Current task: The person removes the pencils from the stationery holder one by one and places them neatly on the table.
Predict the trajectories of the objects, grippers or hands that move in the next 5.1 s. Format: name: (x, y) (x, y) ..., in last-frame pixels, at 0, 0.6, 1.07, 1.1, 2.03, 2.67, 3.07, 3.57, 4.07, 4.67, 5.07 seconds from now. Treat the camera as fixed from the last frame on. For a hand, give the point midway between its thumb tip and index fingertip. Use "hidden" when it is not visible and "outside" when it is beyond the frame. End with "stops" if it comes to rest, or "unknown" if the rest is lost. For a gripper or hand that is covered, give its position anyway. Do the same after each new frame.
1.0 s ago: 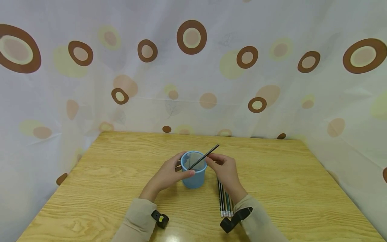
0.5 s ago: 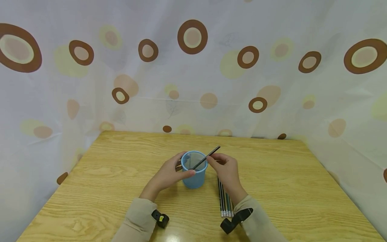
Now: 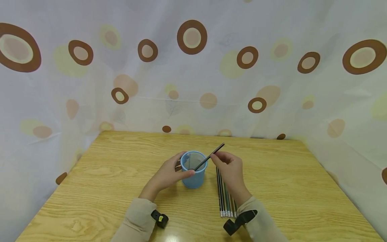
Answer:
dark blue pencil: (209, 157) (212, 156) (217, 153) (218, 153) (226, 149) (235, 153) (240, 157) (241, 163) (243, 167) (245, 170) (245, 174)
right hand: (215, 153) (219, 151) (224, 148) (225, 148) (233, 145) (240, 146) (244, 149) (245, 152) (246, 156) (247, 159) (247, 160)

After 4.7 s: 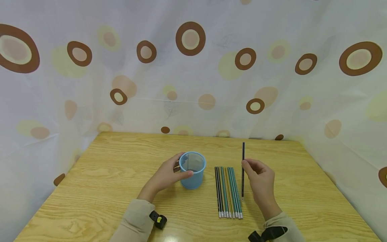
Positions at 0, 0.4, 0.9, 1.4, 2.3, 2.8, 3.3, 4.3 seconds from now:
dark blue pencil: (243, 171) (243, 174) (243, 178) (241, 181) (241, 187) (240, 190) (240, 190) hidden
right hand: (245, 159) (245, 160) (245, 163) (243, 166) (242, 173) (241, 175) (241, 176) unknown

